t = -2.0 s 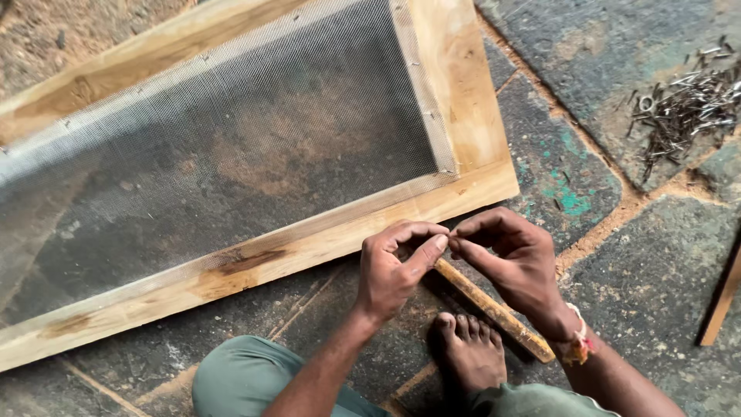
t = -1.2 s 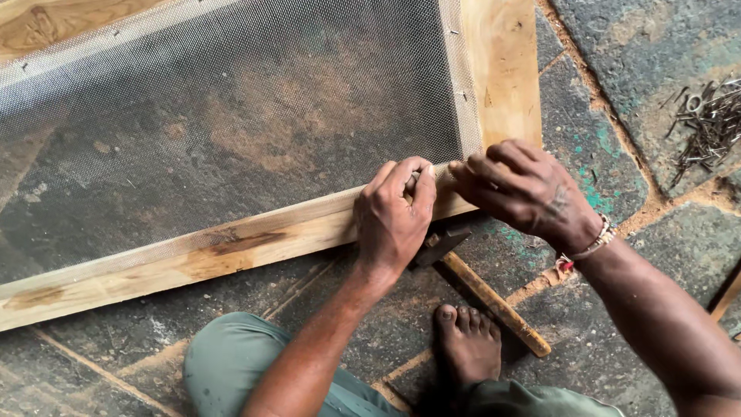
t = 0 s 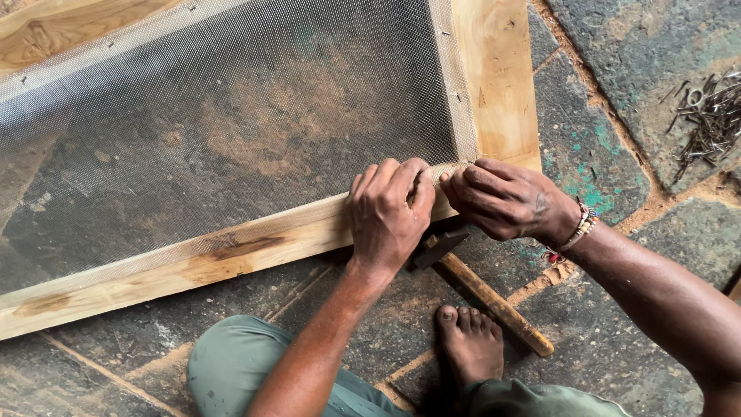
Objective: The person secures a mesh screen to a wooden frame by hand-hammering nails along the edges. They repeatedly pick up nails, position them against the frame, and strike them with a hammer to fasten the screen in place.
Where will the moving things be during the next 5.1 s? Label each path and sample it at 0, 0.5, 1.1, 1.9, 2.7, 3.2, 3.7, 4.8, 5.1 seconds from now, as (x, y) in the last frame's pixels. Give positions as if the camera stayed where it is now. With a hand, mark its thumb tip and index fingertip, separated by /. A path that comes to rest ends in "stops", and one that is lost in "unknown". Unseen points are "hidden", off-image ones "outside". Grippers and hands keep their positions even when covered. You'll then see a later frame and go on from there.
wooden-handled hammer: (482, 290) (482, 290) (482, 290) (492, 275) (493, 221) (489, 211) (500, 225) (506, 206) (504, 237)
left hand: (427, 173)/(423, 169) (431, 174)/(427, 171) (436, 179)/(427, 178) (436, 180)/(426, 178) (438, 180)/(427, 176) (436, 177)/(425, 169) (412, 190)/(407, 166) stops
right hand: (458, 200)/(448, 184) (460, 203)/(451, 190) (457, 205)/(449, 190) (490, 293)/(505, 274) (508, 249)/(510, 224) (502, 239)/(504, 208) (507, 245)/(517, 224) (535, 232)/(529, 205) (523, 241)/(520, 219)

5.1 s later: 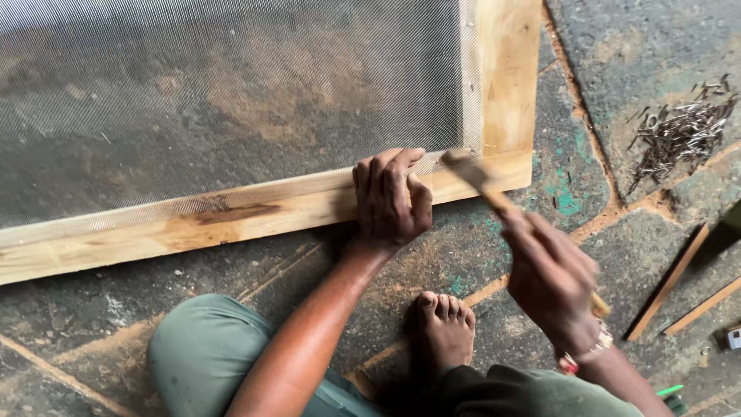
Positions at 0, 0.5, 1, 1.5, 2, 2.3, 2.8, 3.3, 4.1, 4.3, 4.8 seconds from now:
wooden-handled hammer: (509, 213) (520, 226) (485, 259) (494, 265) stops
small metal nail: hidden hidden hidden hidden hidden hidden hidden (501, 218) (356, 183) (346, 170) (349, 163)
small metal nail: hidden hidden hidden hidden hidden hidden hidden hidden (404, 261) (381, 268) (381, 268)
left hand: (412, 177)/(416, 150) (411, 176)/(413, 147) (407, 175)/(399, 145) (388, 175)/(376, 149) (389, 174)/(375, 148) (389, 174)/(377, 149) (392, 174)/(377, 149) (481, 232)/(483, 210) (353, 194)/(357, 180) (341, 172)/(342, 164) (343, 162)/(342, 160)
right hand: (512, 227)/(513, 205) (508, 227)/(507, 213) (483, 280)/(491, 253) (652, 162)/(646, 158) (628, 145)/(636, 142) (629, 152)/(635, 147) (623, 150)/(638, 148) (513, 225)/(506, 227) (406, 271)/(414, 266) (402, 261)/(403, 239) (398, 192)/(380, 182)

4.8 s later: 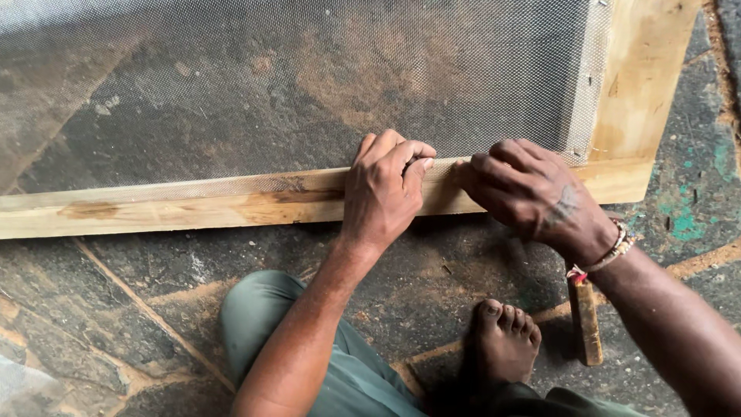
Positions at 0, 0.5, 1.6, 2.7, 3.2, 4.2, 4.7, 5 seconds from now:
wooden-handled hammer: (581, 295) (581, 295) (581, 295) (586, 279) (523, 245) (508, 217) (506, 217) (515, 214)
small metal nail: (433, 160) (435, 163) (436, 167) (438, 172) (436, 171) (435, 169) (433, 175) (433, 175)
left hand: (428, 158)/(426, 155) (427, 163)/(428, 157) (436, 163)/(430, 163) (437, 172)/(427, 167) (438, 173)/(426, 169) (434, 176)/(426, 169) (415, 184)/(404, 160) (417, 186)/(405, 159)
right hand: (481, 195)/(462, 182) (485, 191)/(460, 181) (472, 199)/(459, 186) (565, 281)/(590, 271) (512, 250)/(524, 221) (507, 236)/(514, 205) (511, 237)/(520, 211) (520, 231)/(531, 206)

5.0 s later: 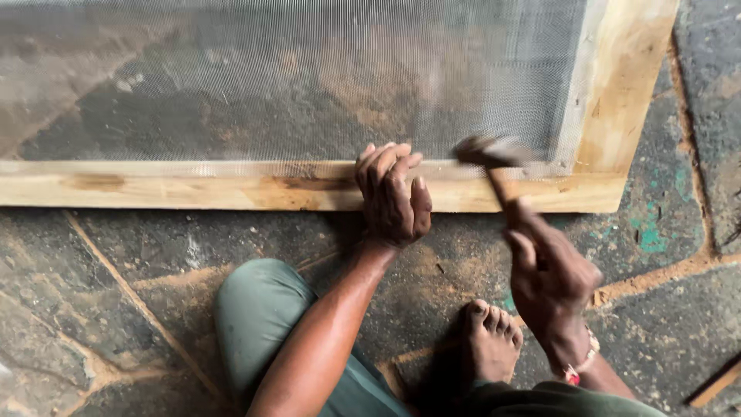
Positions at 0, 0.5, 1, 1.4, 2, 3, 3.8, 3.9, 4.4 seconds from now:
wooden-handled hammer: (509, 206) (498, 211) (496, 211) (513, 176) (509, 220) (503, 259) (536, 282) stops
wooden frame with mesh screen: (284, 67) (284, 67) (284, 67) (284, 67) (284, 67) (284, 67) (280, 68) (277, 63) (336, 82)
left hand: (422, 180)/(413, 154) (419, 181)/(410, 155) (421, 184)/(409, 154) (421, 183)/(408, 154) (421, 184)/(408, 153) (335, 139)/(295, 113) (148, 136)/(136, 137) unknown
right hand: (510, 226)/(522, 203) (507, 229)/(511, 198) (505, 226)/(505, 200) (524, 209)/(519, 178) (512, 235)/(507, 206) (504, 278)/(509, 248) (538, 218)/(615, 172) (544, 217)/(611, 170) (655, 210)/(715, 178)

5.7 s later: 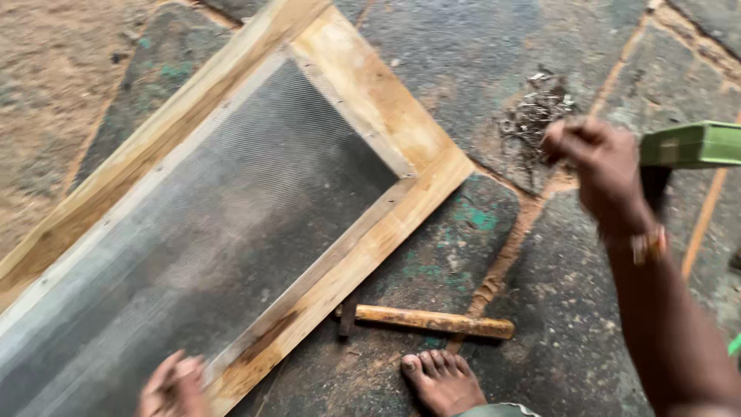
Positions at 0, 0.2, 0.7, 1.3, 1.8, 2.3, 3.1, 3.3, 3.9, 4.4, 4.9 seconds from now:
wooden-handled hammer: (419, 320) (419, 320) (419, 320) (419, 320) (419, 320) (419, 320) (398, 318) (419, 321) (350, 317) (342, 313) (342, 313)
small metal nail: (546, 156) (419, 280) (348, 322) (275, 302) (273, 299) (277, 300) (281, 304) (282, 304) (287, 303) (291, 300) hidden
left hand: (190, 350)/(181, 332) (328, 344)/(318, 328) (336, 339)/(334, 329) (272, 303)/(273, 303) (271, 301)/(271, 300) (275, 305)/(273, 300) (281, 306)/(274, 306) (284, 308)/(276, 308) (287, 306)/(281, 306) (293, 307)/(285, 304) (281, 324)/(265, 310)
right hand: (547, 132)/(543, 137) (426, 259)/(423, 266) (363, 322)/(357, 325) (328, 285)/(304, 289) (326, 285)/(307, 290) (326, 286)/(308, 290) (403, 331)/(401, 302) (421, 329)/(422, 303) (363, 321)/(355, 301) (358, 315)/(344, 301) (360, 314)/(349, 303)

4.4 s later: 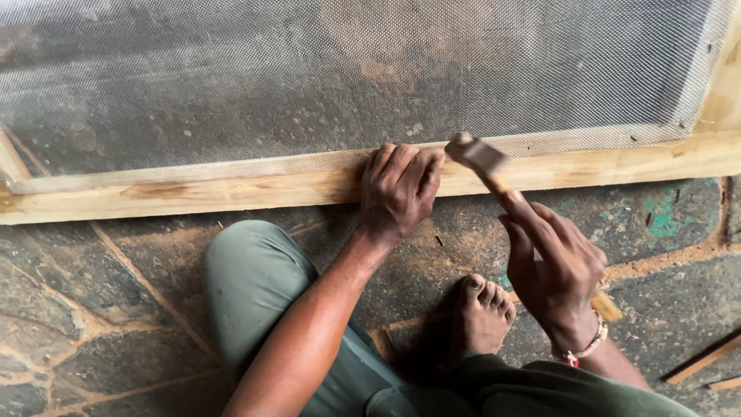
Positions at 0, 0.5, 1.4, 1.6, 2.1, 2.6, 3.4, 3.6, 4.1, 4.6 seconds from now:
wooden-handled hammer: (519, 208) (511, 208) (507, 208) (503, 210) (510, 201) (518, 184) (507, 210) (512, 215) (515, 271) (525, 263)
left hand: (438, 163)/(433, 155) (423, 170)/(421, 145) (420, 171)/(415, 142) (418, 170)/(415, 141) (417, 168)/(415, 141) (410, 165)/(410, 143) (409, 164)/(408, 141) (409, 162)/(406, 139) (442, 204)/(441, 202) (435, 243)/(428, 241)
right hand: (504, 219)/(512, 198) (504, 218)/(510, 202) (503, 214)/(507, 198) (503, 216)/(507, 198) (508, 212)/(517, 188) (511, 209)/(515, 184) (513, 215)/(498, 204) (510, 214)/(495, 200) (510, 283)/(521, 256) (489, 272)/(500, 253)

